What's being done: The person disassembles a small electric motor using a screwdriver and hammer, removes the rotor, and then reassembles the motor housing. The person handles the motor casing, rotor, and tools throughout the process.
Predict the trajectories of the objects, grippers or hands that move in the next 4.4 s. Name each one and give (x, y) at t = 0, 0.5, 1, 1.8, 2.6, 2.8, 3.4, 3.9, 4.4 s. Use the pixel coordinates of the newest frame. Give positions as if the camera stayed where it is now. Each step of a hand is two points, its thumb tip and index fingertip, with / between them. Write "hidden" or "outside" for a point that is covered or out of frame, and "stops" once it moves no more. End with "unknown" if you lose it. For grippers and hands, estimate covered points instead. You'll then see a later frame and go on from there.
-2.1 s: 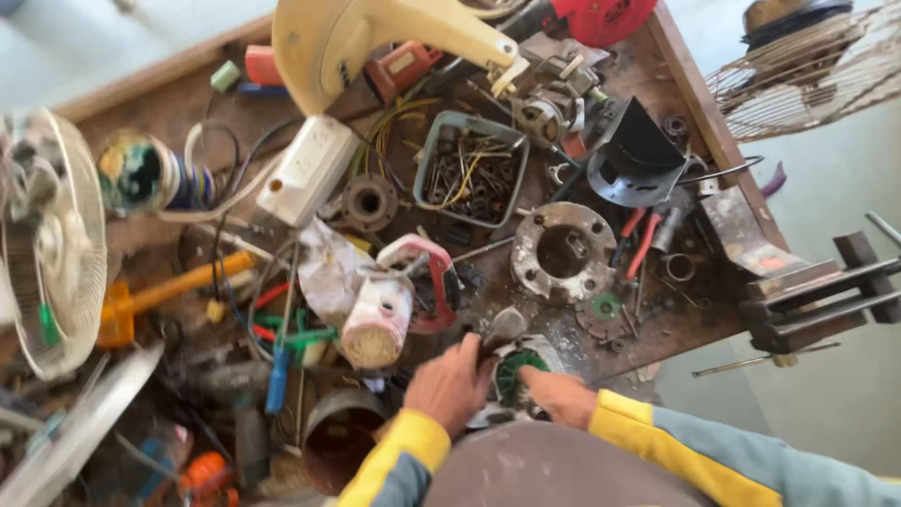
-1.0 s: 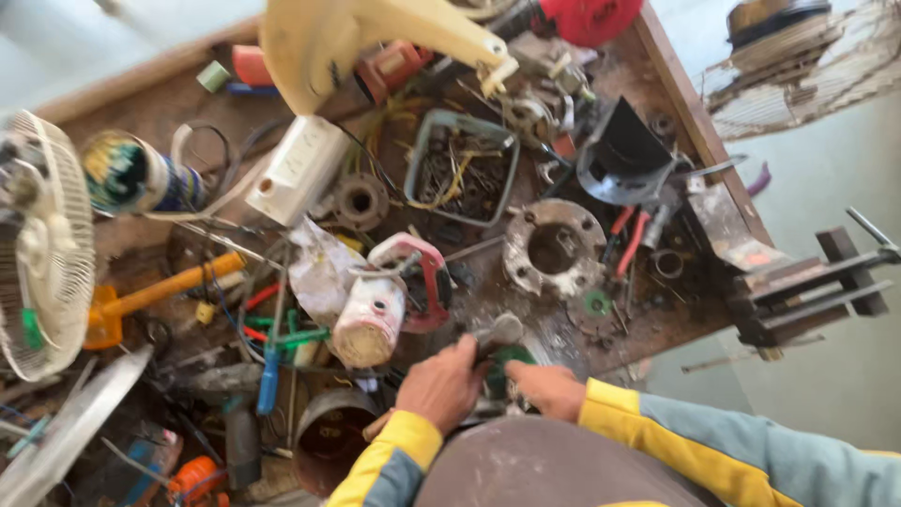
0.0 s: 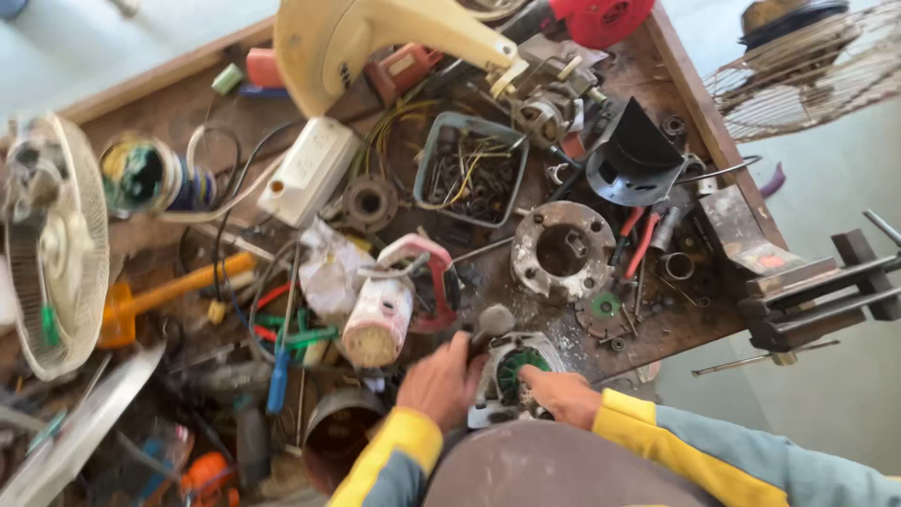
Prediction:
hammer with blue steel head and wooden handle: (483, 334) (441, 349) (243, 335) (243, 364) stops
motor rotor with green fan: (522, 377) (522, 360) (520, 354) (508, 350) (478, 409) (483, 411) (483, 406) (477, 399) (471, 410)
gray metal motor housing with base plate: (512, 375) (508, 355) (506, 345) (512, 341) (506, 373) (510, 376) (509, 365) (505, 354) (499, 374)
left hand: (480, 358)/(463, 352) (441, 371)/(427, 356) (256, 356)/(226, 347) (542, 375)/(506, 345) (486, 432)/(474, 396) (493, 437)/(477, 400) (488, 413)/(488, 406) (463, 415)/(458, 403) (494, 420)/(470, 415)
right hand: (518, 370)/(529, 376) (519, 353)/(536, 373) (516, 351)/(521, 371) (579, 374)/(568, 382) (547, 407)/(539, 400) (552, 409)/(543, 404) (537, 395)/(531, 389) (532, 383)/(533, 389) (524, 408)/(516, 402)

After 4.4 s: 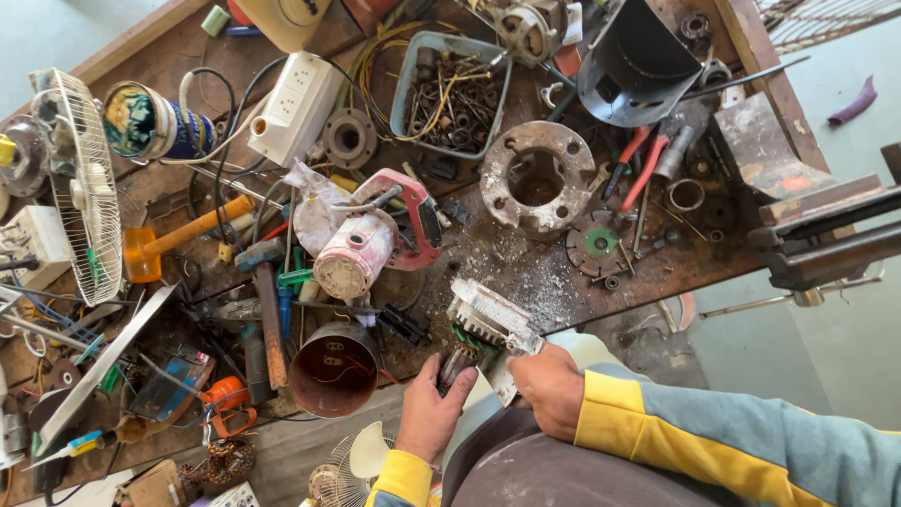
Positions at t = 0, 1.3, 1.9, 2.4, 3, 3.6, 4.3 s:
motor rotor with green fan: (460, 359) (504, 321) stops
gray metal motor housing with base plate: (494, 327) (516, 311) (508, 317) (508, 317) (499, 321) (495, 319) (505, 321)
left hand: (473, 369)/(456, 364) (516, 341)/(496, 318) (511, 387)/(528, 386) (488, 383)/(489, 383) (504, 350)/(514, 356) (491, 347)/(502, 349) (497, 353)/(505, 353)
right hand: (510, 360)/(505, 355) (571, 327)/(560, 334) (623, 340)/(614, 344) (612, 316)/(600, 326) (574, 328)/(565, 334) (566, 336)/(552, 344) (598, 316)/(591, 325)

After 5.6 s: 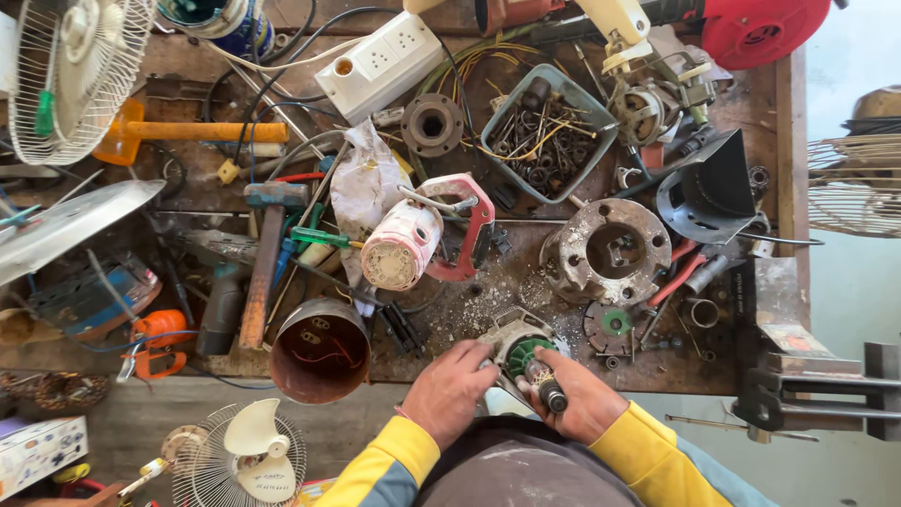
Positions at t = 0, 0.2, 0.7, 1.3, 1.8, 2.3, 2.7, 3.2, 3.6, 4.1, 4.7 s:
hammer with blue steel head and wooden handle: (266, 251) (266, 251) (266, 251) (266, 251) (263, 224) (268, 282) (508, 310) (517, 309) (508, 308) (513, 307) (510, 340)
motor rotor with green fan: (541, 375) (542, 371) (531, 369) (551, 375) (522, 378) (523, 375) (525, 382) (526, 388) (530, 393) (534, 391) (540, 377)
gray metal motor housing with base plate: (515, 352) (516, 349) (514, 342) (527, 352) (509, 356) (511, 356) (535, 369) (541, 378) (547, 379) (552, 377) (551, 372)
left hand: (477, 386)/(490, 372) (474, 380)/(490, 367) (477, 376)/(489, 366) (409, 334)/(417, 320) (270, 249)/(239, 238) (303, 305)/(299, 312) (520, 353)/(493, 323) (518, 349)/(506, 323) (512, 343)/(509, 325) (523, 349)/(515, 325) (509, 363)/(490, 352)
right hand: (537, 348)/(531, 363) (554, 362)/(541, 368) (534, 347)/(523, 352) (542, 351)/(538, 360) (517, 356)/(521, 370) (518, 358)/(527, 367) (514, 380)/(529, 373) (515, 388)/(530, 376) (522, 392)/(538, 380) (523, 387)/(540, 377) (530, 376)/(550, 368)

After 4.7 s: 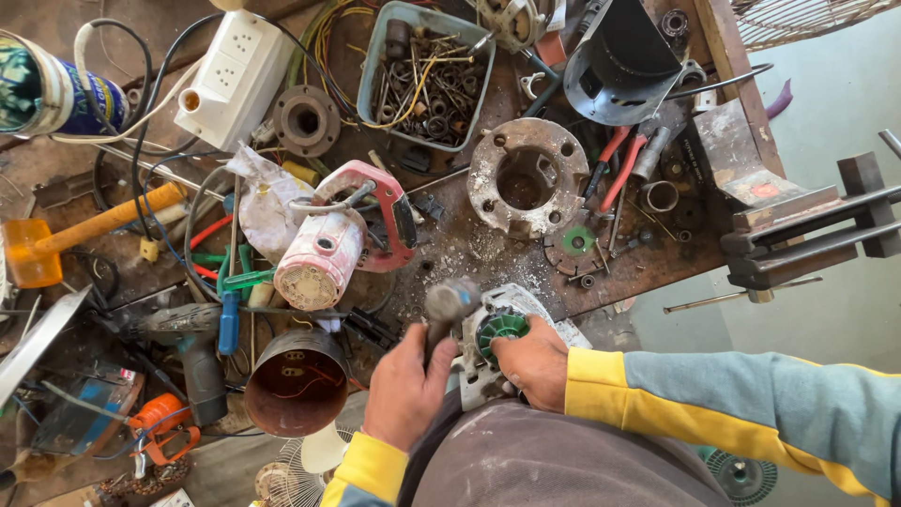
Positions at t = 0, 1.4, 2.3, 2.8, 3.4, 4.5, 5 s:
hammer with blue steel head and wooden handle: (442, 324) (452, 314) (440, 291) (409, 300) (208, 337) (198, 314) (198, 314)
motor rotor with green fan: (504, 339) (499, 341) (487, 335) (569, 327) (513, 324) (551, 309) (562, 353)
gray metal motor housing with base plate: (507, 334) (492, 342) (483, 330) (470, 339) (470, 339) (473, 322) (459, 303)
left hand: (454, 344)/(437, 338) (461, 337)/(437, 333) (434, 315)/(416, 310) (412, 324)/(393, 314) (237, 353)/(199, 344) (437, 385)/(440, 353) (442, 354)/(446, 324)
right hand: (494, 342)/(517, 324) (489, 335)/(491, 326) (472, 327)/(478, 309) (563, 302)/(572, 280) (525, 303)/(530, 272) (572, 290)/(569, 254) (575, 335)/(566, 289)

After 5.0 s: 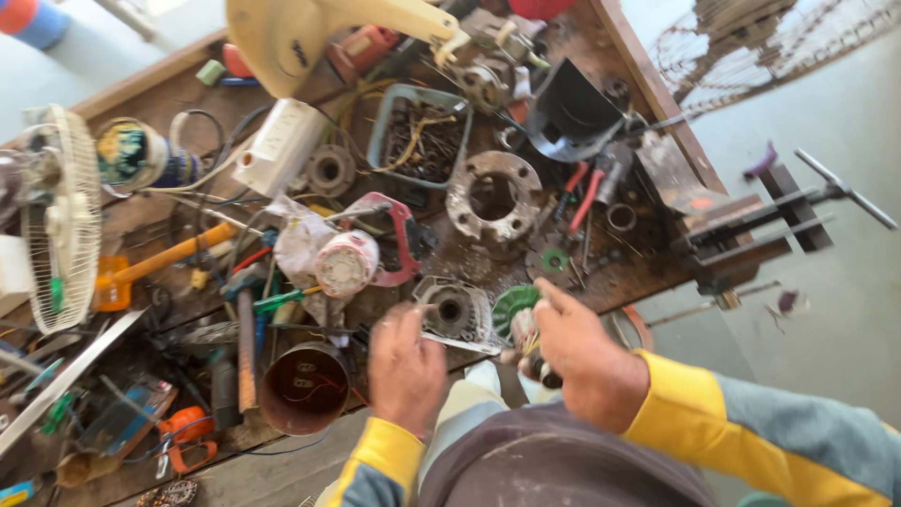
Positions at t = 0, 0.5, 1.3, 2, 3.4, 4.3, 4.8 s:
motor rotor with green fan: (528, 331) (499, 350) (471, 373) (428, 397) (514, 368) (526, 359) (558, 347)
gray metal motor housing with base plate: (453, 314) (417, 336) stops
left hand: (429, 335)/(433, 311) (447, 317)/(471, 308) (380, 425)/(377, 336) (341, 419)/(343, 379) (391, 337)/(396, 315) (570, 190)/(567, 176) (588, 185)/(596, 155)
right hand: (533, 310)/(530, 282) (525, 332)/(518, 332) (503, 359)/(476, 364) (468, 394)/(460, 381) (545, 361)/(525, 359) (561, 348)/(541, 337) (597, 337)/(571, 325)

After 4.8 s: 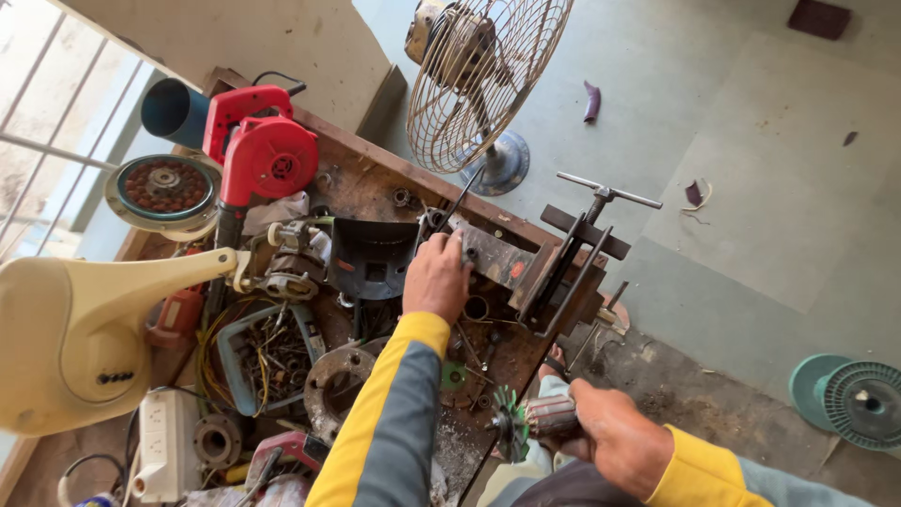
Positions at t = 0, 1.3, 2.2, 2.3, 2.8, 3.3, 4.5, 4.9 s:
motor rotor with green fan: (542, 418) (540, 382) (594, 380) (593, 382) (547, 385) (507, 417) (465, 472) (446, 460)
left hand: (470, 262)/(459, 234) (444, 377)/(435, 375) (490, 261)/(474, 264) (487, 264)/(470, 266) (504, 420)/(490, 386) (463, 460)/(453, 435) outside/(410, 468) outside/(396, 462)
right hand: (568, 385)/(541, 386) (567, 358)/(548, 369) (624, 361)/(605, 375) (624, 362)/(605, 375) (571, 356)/(556, 368) (538, 383)/(518, 398) (505, 414)/(500, 411) (507, 394)/(505, 408)

